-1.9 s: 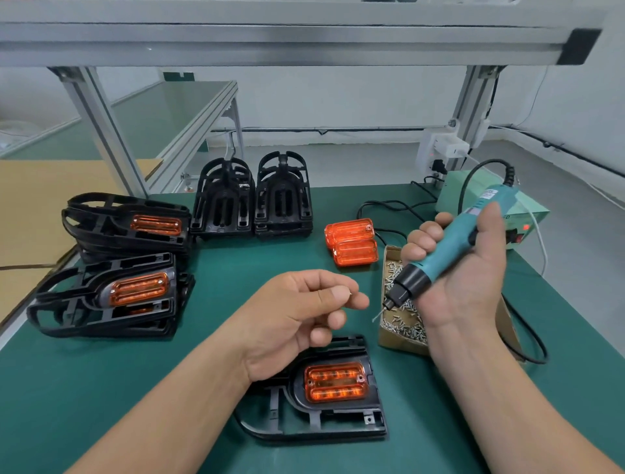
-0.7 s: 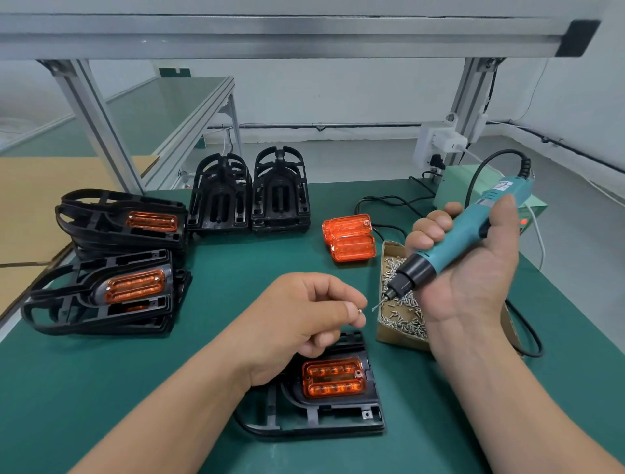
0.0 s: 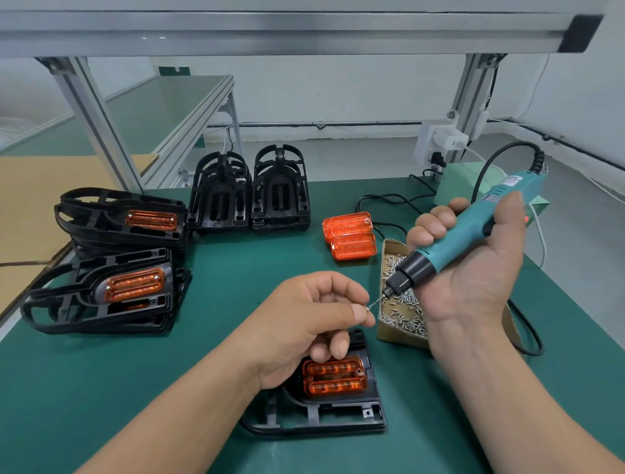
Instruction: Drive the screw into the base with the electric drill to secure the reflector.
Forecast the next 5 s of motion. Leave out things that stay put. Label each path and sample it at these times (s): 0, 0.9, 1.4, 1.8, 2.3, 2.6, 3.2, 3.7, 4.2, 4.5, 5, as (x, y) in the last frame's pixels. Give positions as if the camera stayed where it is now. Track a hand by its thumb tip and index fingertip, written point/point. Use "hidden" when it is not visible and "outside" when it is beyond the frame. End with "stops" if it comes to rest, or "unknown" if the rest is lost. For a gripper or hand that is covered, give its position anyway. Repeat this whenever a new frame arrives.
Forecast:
teal electric screwdriver: (463, 233) (462, 230) (460, 228) (453, 231) (447, 237) (431, 237) (407, 236) (394, 237) (379, 245) stops
small silver screw: (367, 309) (365, 307) (367, 311) (361, 308) (359, 315) (360, 340) (362, 366) (359, 370) (360, 369) (359, 369) hidden
left hand: (359, 317)/(360, 303) (369, 318)/(366, 304) (363, 316)/(361, 306) (356, 311)/(361, 294) (336, 273)/(347, 275) (342, 326)/(330, 312) (344, 357)/(324, 321) (342, 355)/(313, 329) (341, 354)/(311, 333) (341, 354)/(309, 336) (342, 354)/(320, 335)
right hand: (504, 192)/(456, 207) (500, 191)/(451, 207) (496, 190)/(447, 206) (486, 192)/(442, 211) (480, 196)/(439, 217) (452, 194)/(416, 217) (406, 210)/(380, 231) (382, 228)/(356, 245) (359, 263)/(331, 263) (362, 262)/(331, 264) (360, 264)/(328, 267)

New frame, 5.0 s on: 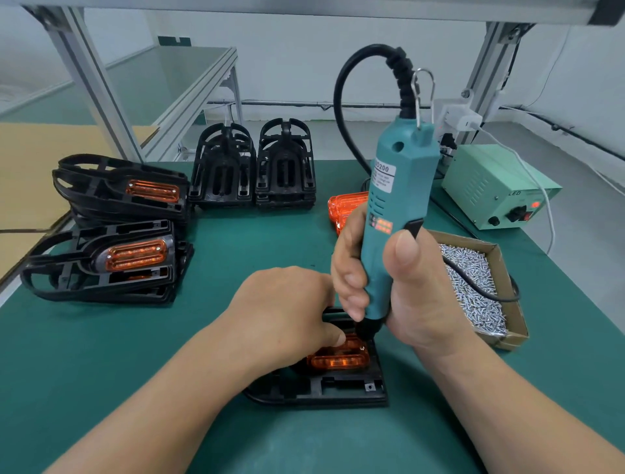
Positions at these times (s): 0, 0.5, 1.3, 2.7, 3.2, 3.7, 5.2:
teal electric screwdriver: (394, 218) (404, 216) (422, 218) (447, 226) (445, 226) (444, 226) (468, 221)
small silver screw: hidden hidden hidden (316, 292) (290, 251) hidden (366, 293)
left hand: (345, 330)/(324, 311) (345, 331)/(318, 312) (344, 331)/(326, 310) (324, 264)/(340, 261) (293, 248)/(310, 240) (326, 233)/(329, 263) (351, 296)/(366, 285)
right hand: (376, 232)/(339, 239) (384, 226)/(347, 233) (403, 228)/(347, 221) (472, 181)/(433, 190) (466, 183)/(431, 192) (466, 184)/(432, 195) (499, 181)/(463, 190)

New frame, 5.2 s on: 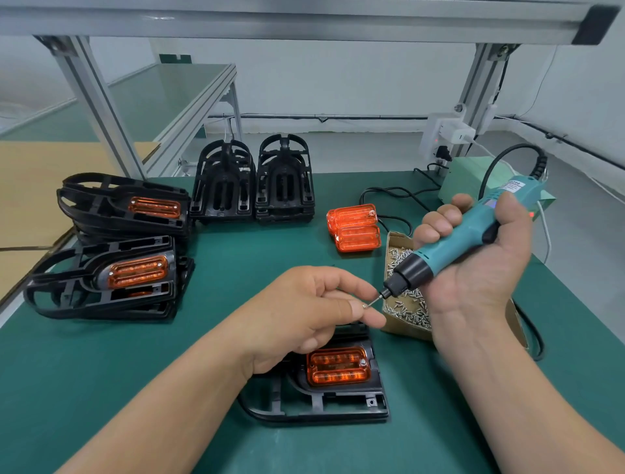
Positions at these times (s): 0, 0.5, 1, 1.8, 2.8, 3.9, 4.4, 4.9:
teal electric screwdriver: (464, 235) (465, 233) (465, 232) (450, 234) (379, 240) (339, 245) (378, 222) (452, 218)
small silver screw: (365, 307) (365, 305) (362, 302) (356, 302) (315, 360) (313, 364) (313, 366) (312, 370)
left hand: (350, 310)/(366, 298) (352, 310)/(365, 298) (352, 306)/(362, 295) (350, 306)/(359, 289) (313, 337)/(302, 329) (299, 337)/(294, 328) (311, 337)/(303, 327) (317, 336)/(305, 332)
right hand: (492, 195)/(458, 204) (495, 195)/(460, 204) (494, 192)/(460, 203) (487, 191)/(444, 211) (377, 215)/(344, 226) (293, 265)/(290, 248) (347, 220)/(327, 203) (476, 178)/(439, 188)

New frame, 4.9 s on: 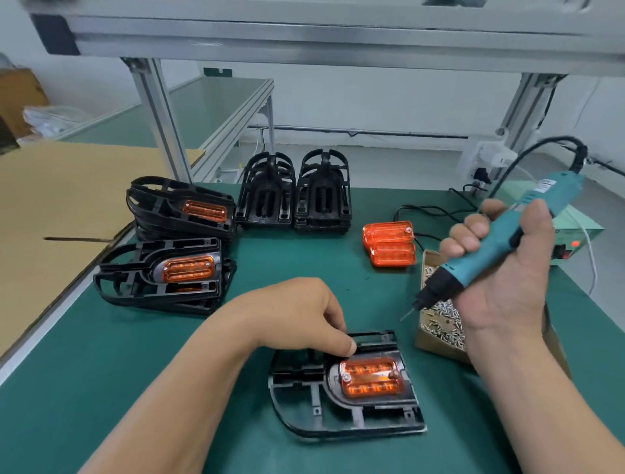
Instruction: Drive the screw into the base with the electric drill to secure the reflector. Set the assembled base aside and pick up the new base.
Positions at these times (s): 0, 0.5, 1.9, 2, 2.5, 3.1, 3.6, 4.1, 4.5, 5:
teal electric screwdriver: (498, 241) (515, 244) (487, 248) (487, 248) (490, 246) (487, 247) stops
black plastic base with orange reflector: (346, 385) (321, 272) (160, 254) (159, 253) (172, 261) (206, 277) (208, 276) (155, 266) stops
small silver screw: (394, 374) (335, 232) hidden hidden hidden hidden hidden hidden hidden hidden
small silver screw: (347, 378) (322, 269) hidden hidden hidden hidden hidden hidden hidden hidden
left hand: (355, 346)/(341, 341) (307, 247)/(297, 260) (145, 257)/(160, 270) (141, 257)/(163, 271) (155, 277)/(167, 292) (179, 274)/(165, 272) (169, 272)/(166, 274) (96, 275)/(100, 264) (110, 277)/(102, 259) (184, 249)/(193, 254)
right hand: (525, 204)/(486, 212) (547, 208)/(509, 218) (514, 208)/(482, 218) (513, 207)/(481, 217) (513, 209)/(482, 217) (509, 210)/(478, 218) (509, 209)/(477, 217) (504, 211)/(472, 218) stops

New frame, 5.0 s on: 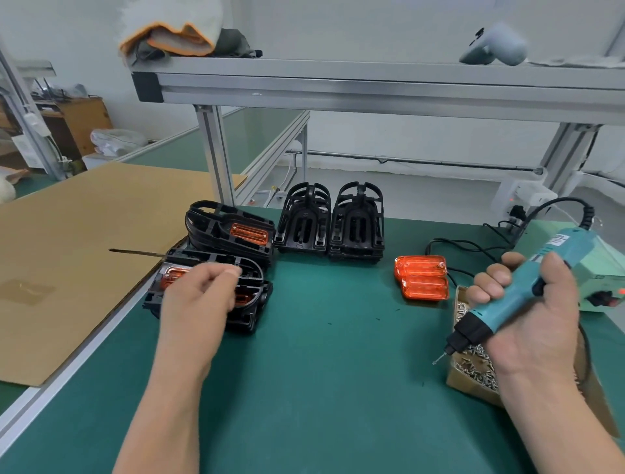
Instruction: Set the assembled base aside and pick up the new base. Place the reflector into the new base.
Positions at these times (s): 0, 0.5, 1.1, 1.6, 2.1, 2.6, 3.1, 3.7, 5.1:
black plastic base: (356, 220) (356, 220) (356, 220) (358, 214) (352, 294) (367, 342) (356, 368) (359, 372) (359, 372)
orange reflector: (420, 267) (420, 267) (420, 267) (420, 267) (420, 267) (420, 267) (420, 267) (422, 266) (394, 325)
left hand: (233, 270)/(240, 275) (338, 259)/(338, 270) (343, 226)/(331, 229) (336, 222)/(324, 228) (327, 302)/(336, 291) (364, 347)/(378, 323) (391, 407)/(372, 373) (411, 267)/(402, 256) (378, 298)/(368, 309)

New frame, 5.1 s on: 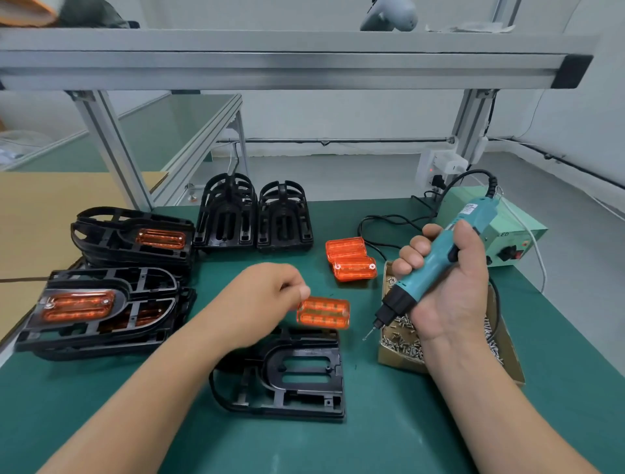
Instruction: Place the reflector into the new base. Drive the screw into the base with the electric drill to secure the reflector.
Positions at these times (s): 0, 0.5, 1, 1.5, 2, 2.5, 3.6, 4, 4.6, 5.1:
teal electric screwdriver: (436, 259) (435, 261) (435, 261) (434, 262) (431, 262) (432, 261) (440, 257) (437, 256) (430, 257) (412, 264)
orange reflector: (323, 313) (305, 365) (307, 366) (323, 401) stops
small silver screw: hidden hidden hidden hidden hidden hidden (353, 347) (352, 349) (351, 352) (344, 383)
left hand: (305, 288)/(296, 302) (290, 331)/(279, 346) (309, 358)/(307, 334) (326, 341)/(317, 341) (265, 309)/(285, 290) (294, 285)/(296, 291) (348, 349)/(360, 314) (349, 352)/(359, 317) (348, 353)/(361, 313) (320, 366)/(325, 327)
right hand: (451, 223)/(427, 232) (448, 223)/(424, 233) (447, 223)/(422, 234) (446, 224)/(421, 234) (443, 224)/(417, 233) (445, 224)/(419, 233) (459, 222)/(427, 230) (451, 223)/(421, 230) (439, 225)/(410, 233) (413, 236)/(386, 246)

